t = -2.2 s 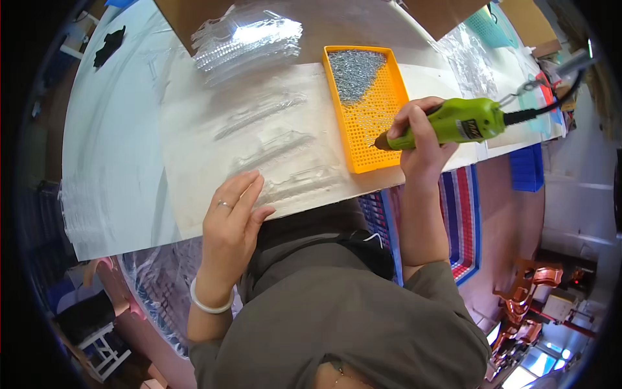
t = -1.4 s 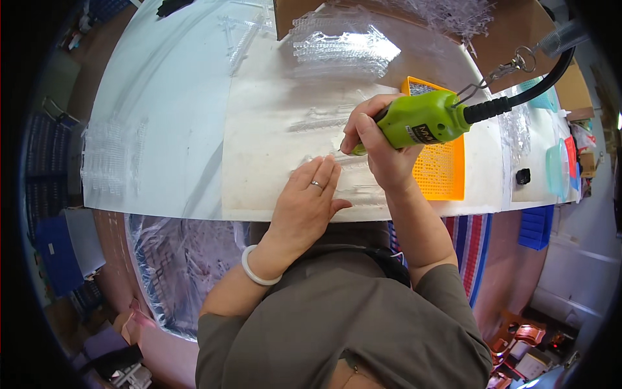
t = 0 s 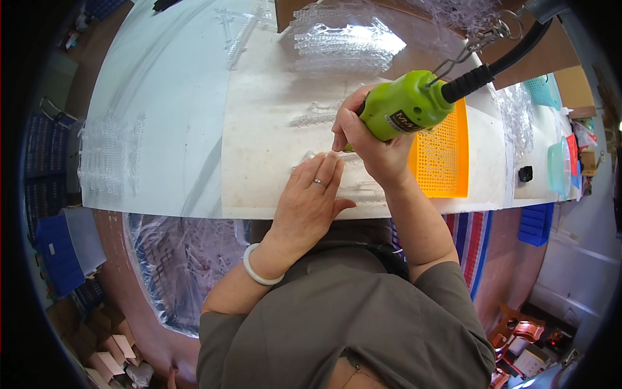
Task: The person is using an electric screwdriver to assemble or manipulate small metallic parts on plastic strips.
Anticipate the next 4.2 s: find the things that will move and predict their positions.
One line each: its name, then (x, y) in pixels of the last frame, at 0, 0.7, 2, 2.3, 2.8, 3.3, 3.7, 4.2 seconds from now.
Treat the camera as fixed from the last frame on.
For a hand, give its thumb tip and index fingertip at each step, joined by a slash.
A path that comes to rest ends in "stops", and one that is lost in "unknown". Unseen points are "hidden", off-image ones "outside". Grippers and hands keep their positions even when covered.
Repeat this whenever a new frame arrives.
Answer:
green electric screwdriver: (398, 109) (506, 153) (492, 159) (508, 170) (389, 108) (371, 104) (366, 104) (362, 103)
clear plastic strip: (330, 156) (351, 154) (354, 154) (348, 153) (321, 156) (317, 159) stops
right hand: (342, 116)/(346, 119) (477, 133)/(481, 136) (466, 142)/(471, 143) (482, 148)/(488, 149) (323, 114)/(330, 111) (309, 112)/(313, 111) (305, 115)/(309, 114) (302, 118)/(305, 122)

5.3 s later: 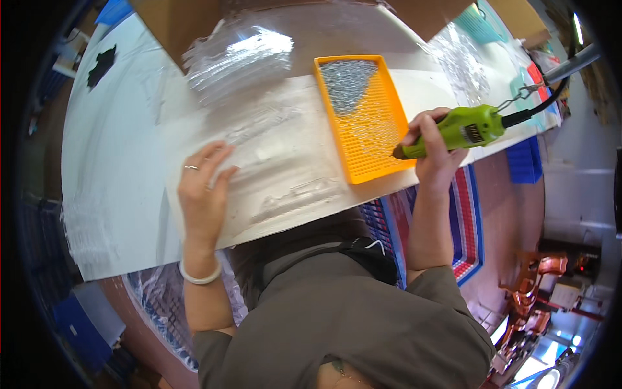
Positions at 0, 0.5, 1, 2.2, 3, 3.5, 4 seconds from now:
green electric screwdriver: (457, 130) (454, 132) (449, 131) (448, 131) (387, 107) (383, 107) (383, 118)
clear plastic strip: (296, 196) (303, 194) (298, 178) stops
left hand: (232, 171)/(231, 151) (293, 217)/(297, 198) (285, 198)/(286, 180) (291, 209)/(291, 189) unknown
right hand: (423, 118)/(428, 115) (418, 120)/(418, 120) (415, 119)/(415, 119) (407, 115)/(412, 117) (340, 114)/(343, 107) (335, 113)/(340, 107) (328, 124)/(332, 119)

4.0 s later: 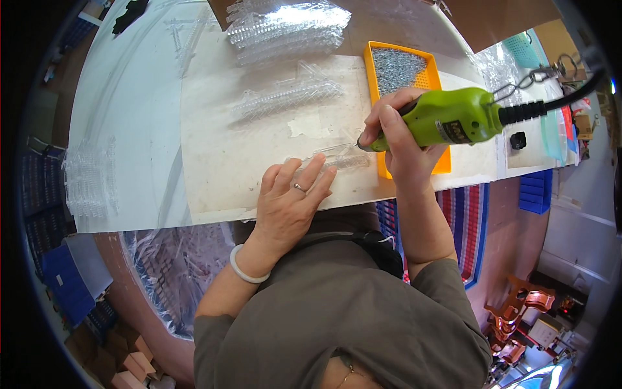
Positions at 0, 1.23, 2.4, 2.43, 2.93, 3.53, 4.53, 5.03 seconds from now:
green electric screwdriver: (440, 119) (435, 118) (492, 156) (491, 156) (488, 156) (496, 156) (408, 129) (409, 135)
clear plastic strip: (326, 159) (324, 161) (330, 159) (330, 159) (330, 158) (328, 161) (314, 161) (313, 162)
right hand: (381, 110)/(387, 107) (371, 111)/(380, 111) (464, 137)/(467, 135) (463, 136)/(466, 134) (460, 134)/(462, 135) (469, 134)/(472, 132) (344, 125)/(350, 118) (339, 130)/(345, 140)

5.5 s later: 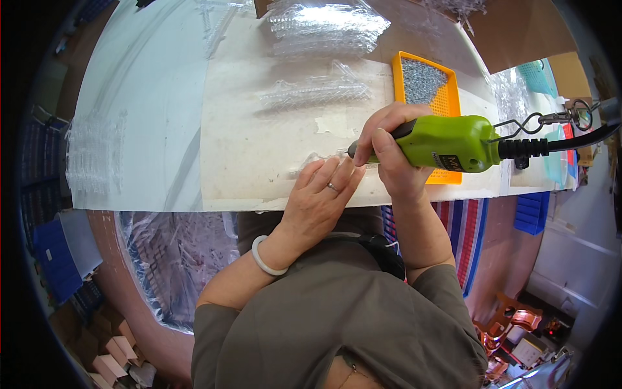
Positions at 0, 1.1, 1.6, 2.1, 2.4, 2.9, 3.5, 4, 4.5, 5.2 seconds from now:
green electric screwdriver: (435, 143) (416, 125) (509, 167) (499, 164) (500, 165) (513, 170) (419, 135) (404, 133) (400, 138) (378, 116)
clear plastic strip: (334, 160) (338, 161) (349, 159) (350, 157) (350, 156) (348, 157) (325, 162) stops
right hand: (369, 133)/(373, 141) (355, 126)/(360, 124) (483, 144)/(485, 144) (471, 141)/(474, 144) (471, 144)/(474, 145) (488, 148)/(492, 145) (340, 131)/(346, 143) (330, 131)/(338, 143) (324, 136)/(332, 132) (311, 130)/(318, 138)

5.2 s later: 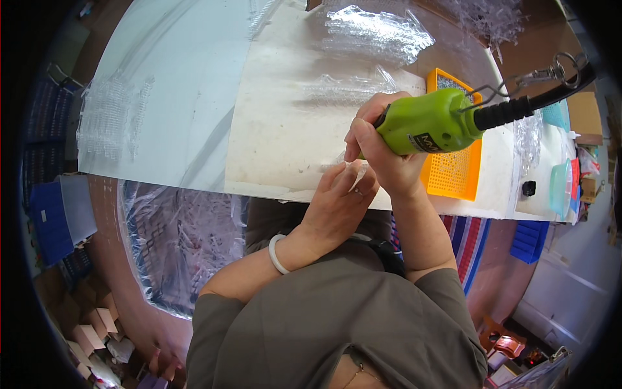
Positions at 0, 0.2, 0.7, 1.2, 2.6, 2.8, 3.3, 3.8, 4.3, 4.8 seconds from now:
green electric screwdriver: (422, 124) (421, 124) (506, 134) (503, 127) (431, 51) stops
clear plastic strip: (352, 163) (351, 161) (378, 156) (358, 102) hidden hidden hidden hidden hidden hidden
small stack of clear plastic strips: (352, 88) (352, 88) (352, 88) (352, 88) (344, 116) (350, 122) (342, 139) (324, 155) (366, 157) (316, 216)
large stack of clear plastic strips: (376, 34) (376, 34) (376, 34) (376, 34) (376, 34) (376, 34) (357, 48) (275, 115) (259, 123) (270, 162)
left hand: (363, 198)/(374, 178) (361, 196)/(374, 175) (350, 167)/(366, 144) (327, 109)/(342, 81) outside (388, 4)/outside (362, 43)/(342, 35) (275, 127)/(268, 100) (270, 145)/(263, 121) (288, 235)/(274, 186)
right hand: (357, 125)/(364, 134) (359, 122)/(363, 129) (444, 122)/(462, 108) (443, 121)/(473, 104) (341, 149)/(355, 110) (337, 192)/(347, 157) (321, 149)/(369, 109) (316, 187)/(347, 129) (360, 163)/(356, 136) (309, 230)/(333, 179)

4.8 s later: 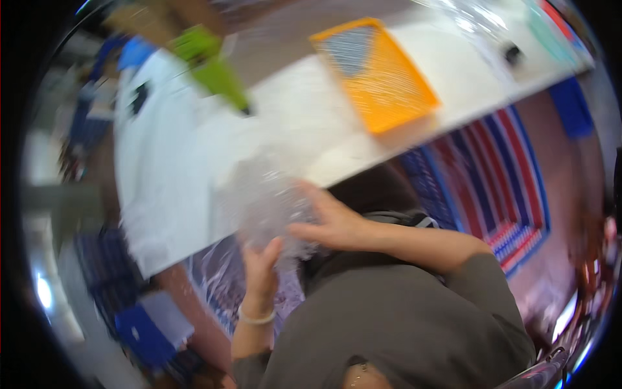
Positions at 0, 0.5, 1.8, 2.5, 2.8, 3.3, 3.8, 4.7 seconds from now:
green electric screwdriver: (212, 68) (212, 68) (212, 68) (212, 68) (212, 68) (219, 80) (318, 55) (356, 76)
small stack of clear plastic strips: (296, 216) (439, 182) hidden hidden hidden hidden hidden hidden
large stack of clear plastic strips: (262, 199) (345, 151) (431, 161) hidden hidden hidden hidden hidden
clear plastic strip: hidden hidden hidden hidden hidden (163, 220) (286, 159) (290, 162)
left hand: (277, 241)/(257, 213) (402, 228)/(384, 171) (552, 202)/(573, 173) (250, 195)/(238, 180) (171, 225)/(161, 228) (175, 223)/(167, 220) (300, 175)/(299, 160) (151, 230)/(138, 235)
right hand: (292, 229)/(291, 180) (424, 207)/(422, 146) (436, 197)/(436, 196) (462, 162)/(460, 163) (466, 127)/(455, 126) (256, 86)/(241, 52) (345, 64)/(341, 24) (355, 94)/(356, 72)

